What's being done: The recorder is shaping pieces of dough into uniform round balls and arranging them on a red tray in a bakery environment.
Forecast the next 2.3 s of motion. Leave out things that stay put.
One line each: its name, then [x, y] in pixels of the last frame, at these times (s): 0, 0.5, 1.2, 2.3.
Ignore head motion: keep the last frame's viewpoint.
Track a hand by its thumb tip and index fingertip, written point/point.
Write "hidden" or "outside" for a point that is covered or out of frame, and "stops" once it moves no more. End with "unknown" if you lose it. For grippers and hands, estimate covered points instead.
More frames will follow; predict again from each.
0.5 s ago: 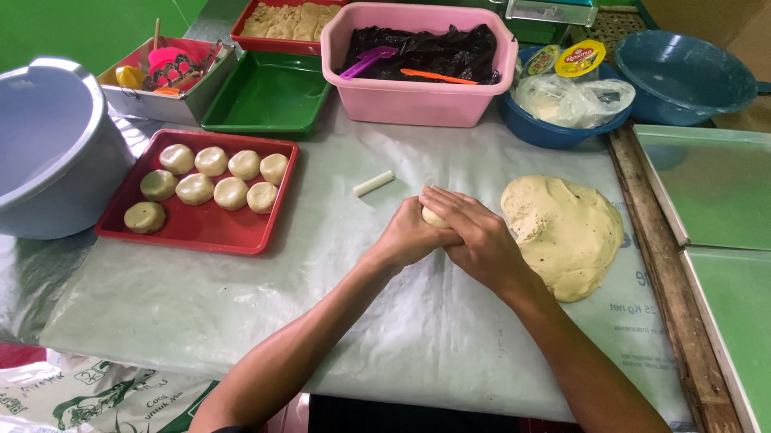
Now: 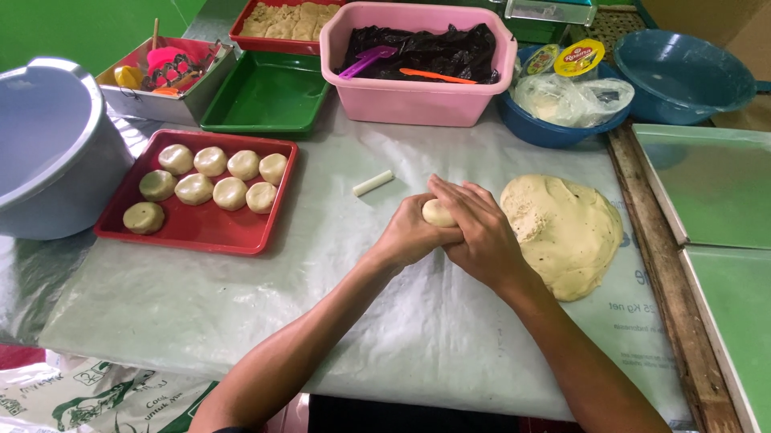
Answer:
small round dough ball: [440, 213] [430, 196] [459, 220] [461, 216]
left hand: [477, 235]/[461, 220] [445, 179]/[449, 182] [471, 216]/[437, 174] [473, 222]/[442, 169]
right hand: [438, 218]/[426, 186] [426, 227]/[459, 156] [426, 231]/[442, 181] [437, 227]/[450, 187]

